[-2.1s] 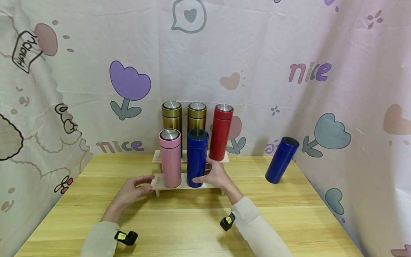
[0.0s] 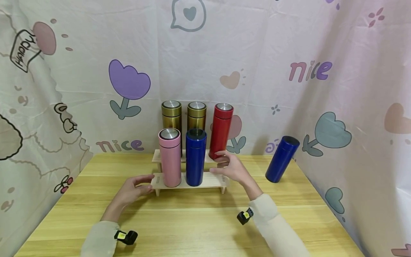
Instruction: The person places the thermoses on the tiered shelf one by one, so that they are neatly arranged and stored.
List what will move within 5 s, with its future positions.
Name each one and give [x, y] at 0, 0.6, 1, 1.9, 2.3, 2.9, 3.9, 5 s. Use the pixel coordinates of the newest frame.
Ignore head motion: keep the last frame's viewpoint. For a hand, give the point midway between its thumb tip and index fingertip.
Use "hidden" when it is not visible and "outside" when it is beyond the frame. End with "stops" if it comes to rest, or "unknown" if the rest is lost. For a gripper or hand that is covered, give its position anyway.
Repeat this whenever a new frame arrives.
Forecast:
right hand: [207, 163] [231, 164] [246, 164] [264, 168] [270, 171] [280, 173] [275, 168] unknown

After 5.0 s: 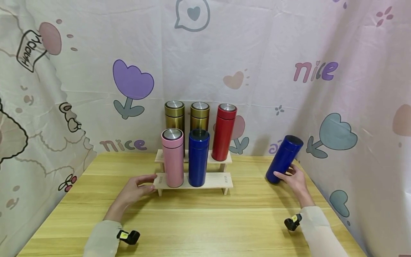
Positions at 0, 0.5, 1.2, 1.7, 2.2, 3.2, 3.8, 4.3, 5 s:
blue thermos: hidden [279, 158] [268, 155] [260, 154] [255, 154] [248, 154] [243, 155] [238, 156] [234, 157]

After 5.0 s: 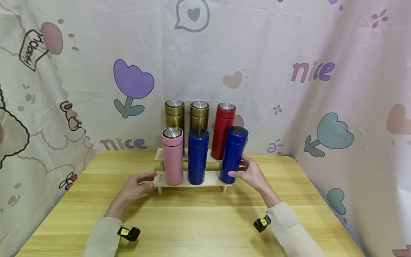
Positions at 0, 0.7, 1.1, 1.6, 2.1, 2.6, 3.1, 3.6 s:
blue thermos: [233, 155] [228, 156] [225, 156] [223, 157] stops
right hand: [226, 166] [221, 167] [218, 167] [216, 168] stops

